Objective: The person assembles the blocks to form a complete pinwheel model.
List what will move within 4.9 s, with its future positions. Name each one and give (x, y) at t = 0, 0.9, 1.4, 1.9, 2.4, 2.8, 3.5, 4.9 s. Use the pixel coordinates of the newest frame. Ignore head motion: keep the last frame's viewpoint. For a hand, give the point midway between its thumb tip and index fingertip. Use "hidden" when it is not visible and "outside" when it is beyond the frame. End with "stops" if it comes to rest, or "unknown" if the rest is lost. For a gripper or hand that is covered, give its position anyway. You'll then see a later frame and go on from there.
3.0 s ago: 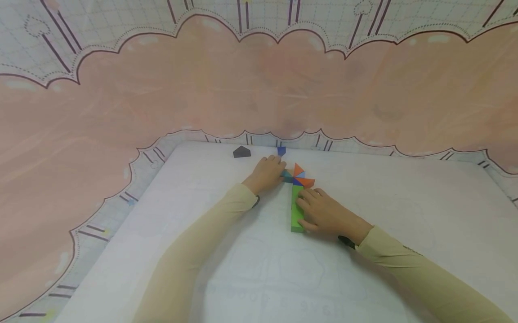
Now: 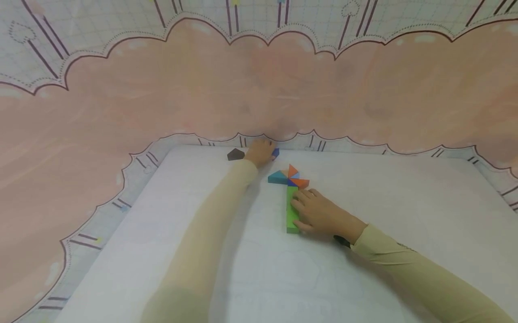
dark blue wedge block: (276, 153) (257, 170) (258, 186) (270, 189) (277, 186) stops
left hand: (270, 151) (250, 170) (250, 186) (263, 191) (270, 189) (270, 188) (254, 169) (233, 157)

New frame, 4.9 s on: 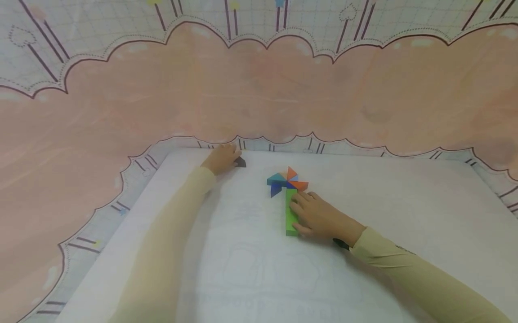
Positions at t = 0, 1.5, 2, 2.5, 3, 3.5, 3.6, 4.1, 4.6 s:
dark gray angular block: (240, 162) (256, 197) (264, 208) (265, 208) (266, 207) (273, 209) (274, 208) (275, 202) (281, 197)
left hand: (232, 159) (253, 193) (262, 202) (263, 206) (261, 205) (265, 208) (266, 207) (267, 200) (274, 197)

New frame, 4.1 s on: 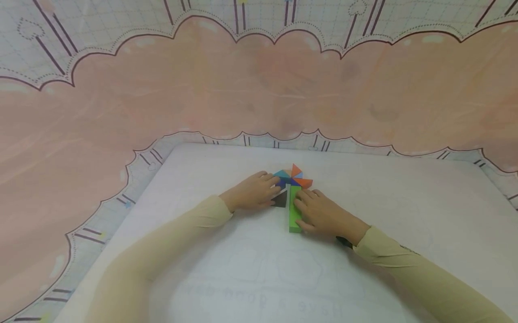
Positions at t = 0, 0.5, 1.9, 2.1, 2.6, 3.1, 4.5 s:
dark gray angular block: (280, 199) (286, 194) (282, 188) stops
left hand: (272, 197) (278, 194) (268, 186) (269, 185) (275, 184) stops

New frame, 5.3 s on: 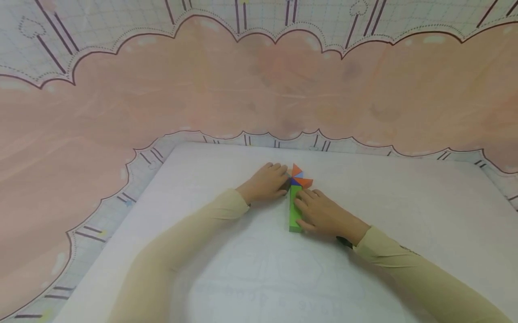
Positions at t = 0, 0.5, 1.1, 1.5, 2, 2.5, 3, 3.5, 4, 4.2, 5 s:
dark gray angular block: (286, 186) (278, 194) (275, 194) (275, 190) (280, 192) (283, 190) stops
left hand: (282, 184) (270, 192) (269, 189) (274, 191) (273, 192) (276, 190) (281, 189) (279, 186) (269, 179) (268, 180) (278, 183)

